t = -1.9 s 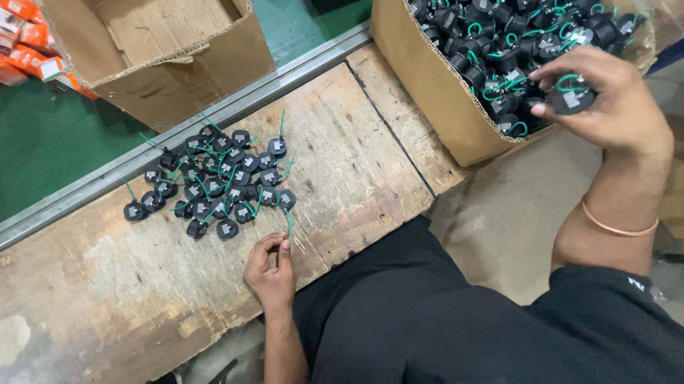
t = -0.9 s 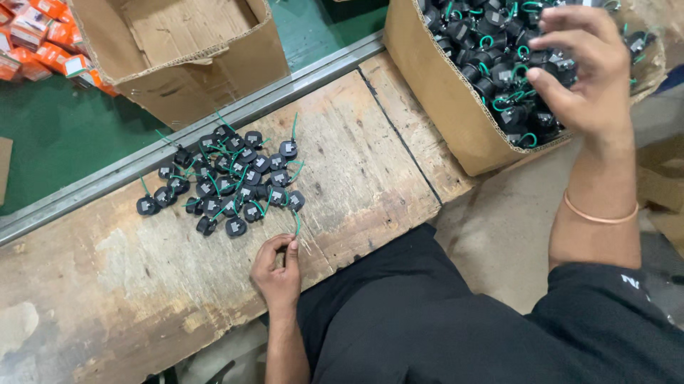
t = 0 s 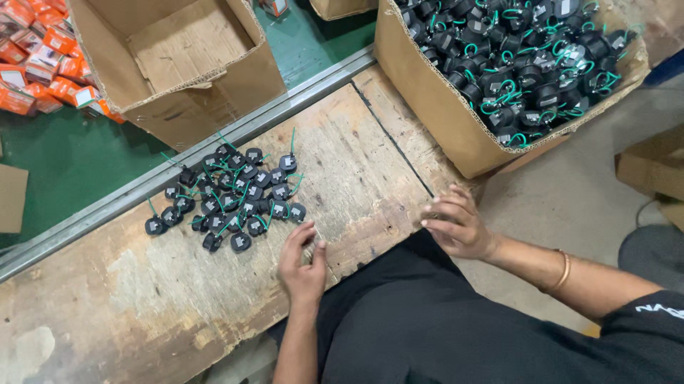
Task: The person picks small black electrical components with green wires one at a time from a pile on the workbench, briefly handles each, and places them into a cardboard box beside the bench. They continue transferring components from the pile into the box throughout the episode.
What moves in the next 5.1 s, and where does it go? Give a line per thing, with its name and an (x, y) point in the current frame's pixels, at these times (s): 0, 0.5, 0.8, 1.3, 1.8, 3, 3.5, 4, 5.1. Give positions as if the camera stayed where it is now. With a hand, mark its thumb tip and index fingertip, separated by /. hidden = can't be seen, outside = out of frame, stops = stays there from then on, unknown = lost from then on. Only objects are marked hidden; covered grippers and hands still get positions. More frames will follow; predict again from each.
cardboard box full of black components: (504, 73) (505, 61) (509, 57) (524, 29) outside outside stops
large open cardboard box: (344, 7) (344, 7) (344, 7) (344, 7) (344, 7) (344, 7) outside outside (494, 77)
left hand: (323, 241)/(314, 231) (475, 181)/(427, 100) (508, 171)/(438, 81) (514, 131)/(453, 31) (542, 44)/outside (318, 264)/(315, 256) (325, 260)/(320, 253) (325, 258)/(319, 252) (254, 260)/(223, 254)
right hand: (430, 223)/(429, 216) (495, 145)/(451, 135) (505, 147)/(470, 130) (500, 169)/(464, 148) (496, 177)/(449, 164) unknown

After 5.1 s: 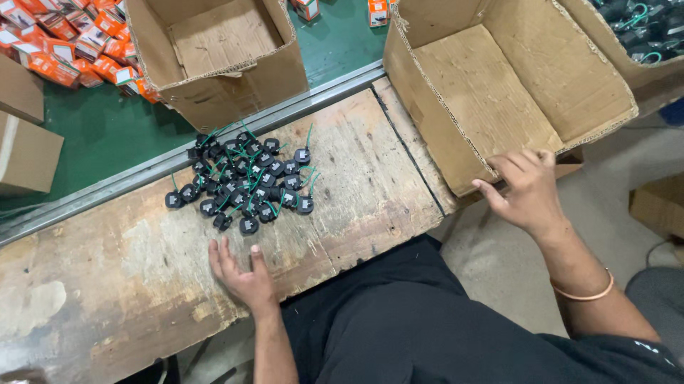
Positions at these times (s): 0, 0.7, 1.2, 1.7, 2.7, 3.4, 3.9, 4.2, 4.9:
large open cardboard box: (502, 91) (488, 83) stops
black component with green wire: (222, 221) (222, 221) (220, 226) (334, 247) (348, 245) (352, 233) (355, 245) (344, 254) (427, 133)
black component with green wire: (248, 225) (248, 225) (248, 225) (248, 225) (248, 225) (287, 249) (341, 251) (328, 256) (489, 76)
left hand: (257, 246)/(228, 236) (239, 237)/(237, 215) (236, 222)/(211, 219) (319, 245)/(323, 237) (285, 234)/(274, 234) (298, 241)/(286, 234) (334, 250)/(332, 244) (329, 252)/(314, 251) (286, 235)/(268, 217)
right hand: (478, 184)/(493, 168) (328, 262)/(323, 255) (336, 259)/(332, 254) (339, 257)/(327, 228) (342, 259)/(340, 241) (342, 246)/(332, 222) (346, 259)/(332, 237) (332, 259)/(324, 245) (434, 136)/(433, 100)

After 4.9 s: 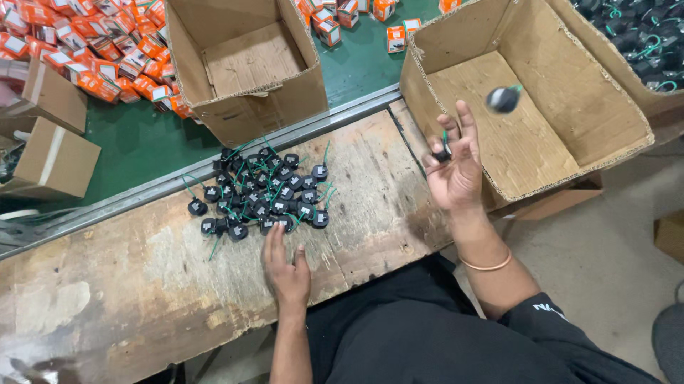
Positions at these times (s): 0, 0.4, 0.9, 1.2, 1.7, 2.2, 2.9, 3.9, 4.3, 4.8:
black component with green wire: (441, 153) (442, 136) (545, 114) stops
black component with green wire: (502, 100) (526, 89) stops
black component with green wire: (284, 223) (288, 229) (285, 263) (334, 262) (339, 264) (351, 266) (355, 263) (362, 255) (359, 264) hidden
black component with green wire: (268, 225) (268, 225) (268, 225) (268, 225) (268, 225) (268, 225) (268, 225) (268, 225) (268, 225) (287, 251)
left hand: (299, 247)/(283, 229) (295, 243)/(293, 235) (285, 254)/(274, 249) (322, 255)/(321, 250) (333, 257)/(322, 260) (350, 260)/(342, 256) (323, 236)/(318, 232) (339, 259)/(336, 253) (319, 254)/(309, 253) (296, 243)/(286, 233)
right hand: (448, 156)/(447, 121) (438, 143)/(466, 105) (349, 252)/(337, 216) (334, 279)/(322, 250) (337, 276)/(332, 259) (346, 276)/(342, 260) (352, 279)/(348, 260) (348, 272)/(343, 255) (345, 275)/(338, 261) (350, 264)/(341, 255)

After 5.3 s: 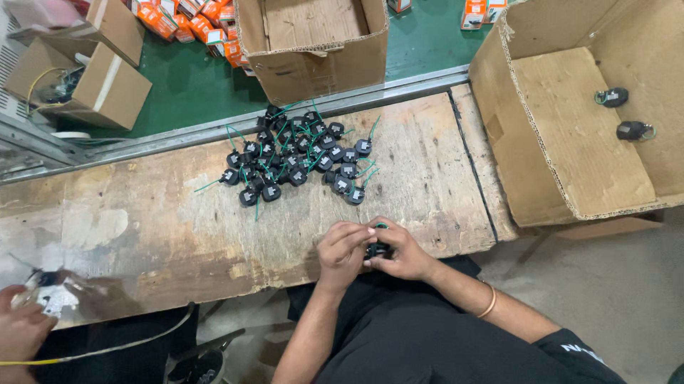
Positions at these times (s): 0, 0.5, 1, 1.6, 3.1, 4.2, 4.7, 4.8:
black component with green wire: (372, 250) (365, 255) (389, 245) (396, 248) (408, 237) (420, 226) (420, 235) (421, 234)
black component with green wire: (342, 186) (342, 186) (343, 186) (378, 242) (383, 240) (403, 224) stops
left hand: (368, 236)/(370, 230) (367, 245)/(355, 238) (348, 199)/(347, 188) (377, 225)/(381, 221) (377, 222)/(362, 207) (402, 221)/(395, 214) (396, 229)/(382, 222) (394, 228)/(380, 223)
right hand: (368, 264)/(364, 240) (371, 260)/(362, 238) (375, 255)/(385, 237) (375, 258)/(375, 225) (389, 251)/(384, 228) (407, 232)/(400, 201) (403, 239)/(400, 218) (402, 243)/(399, 222)

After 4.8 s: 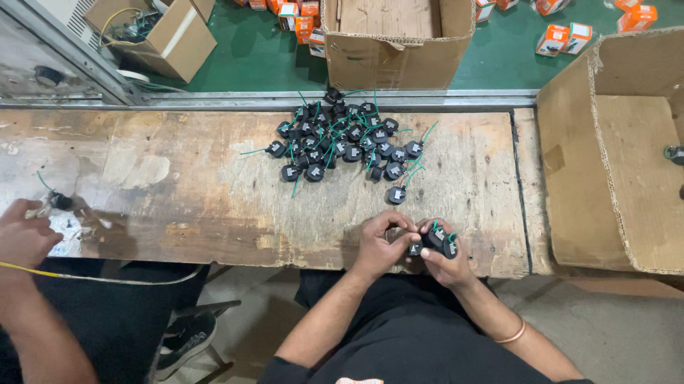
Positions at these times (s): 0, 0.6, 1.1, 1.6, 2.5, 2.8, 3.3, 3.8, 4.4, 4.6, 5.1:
black component with green wire: (395, 195) (395, 194) (397, 194) (395, 211) (414, 234) (409, 245) (415, 242) (421, 234) hidden hidden hidden
black component with green wire: hidden hidden hidden (352, 153) (352, 153) (352, 153) (352, 153) (359, 180) (414, 240) (417, 238) (423, 240)
left hand: (418, 236)/(406, 228) (394, 210)/(387, 197) (407, 221)/(405, 194) (403, 217)/(397, 198) (407, 234)/(404, 228) (411, 234)/(395, 230) (350, 164)/(354, 154) (352, 175)/(352, 165) (420, 232)/(408, 220) (405, 222)/(391, 214) (326, 185)/(318, 177)
right hand: (423, 254)/(423, 231) (618, 210)/(610, 182) (675, 199)/(661, 167) outside/(677, 152) (402, 243)/(403, 232) (403, 248)/(401, 232) (404, 249)/(400, 231) (405, 241)/(411, 205) (400, 244)/(406, 228) (405, 245)/(407, 227) (406, 245)/(400, 237)

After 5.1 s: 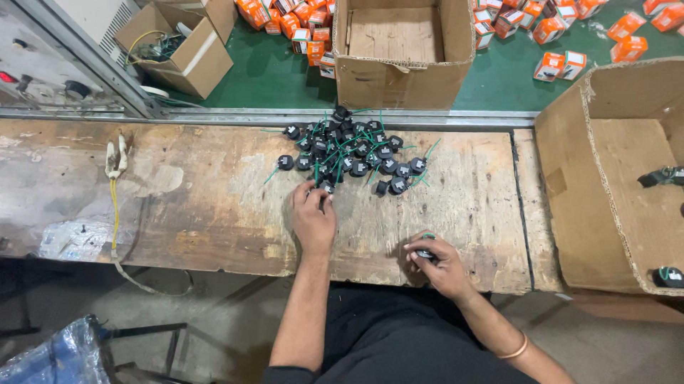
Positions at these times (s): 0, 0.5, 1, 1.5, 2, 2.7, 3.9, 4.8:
black component with green wire: (305, 193) (313, 201) (318, 205) (423, 264) (413, 269) (425, 273) (421, 275) (445, 243)
black component with green wire: (326, 187) (326, 187) (326, 187) (326, 187) (326, 187) (341, 210) (410, 264) (440, 226)
black component with green wire: hidden (311, 182) (311, 182) (311, 182) (311, 182) (311, 182) (311, 182) (310, 197)
left hand: (331, 198)/(324, 190) (322, 197)/(311, 185) (327, 200)/(320, 192) (422, 251)/(421, 243) (416, 261)/(405, 257) (346, 208)/(336, 199) (408, 259)/(397, 251) (315, 206)/(313, 192)
right hand: (408, 259)/(402, 250) (408, 257)/(404, 247) (411, 254)/(411, 235) (398, 271)/(403, 246) (398, 275)/(401, 257) (399, 280)/(408, 269) (400, 274)/(404, 253) (424, 250)/(424, 227)

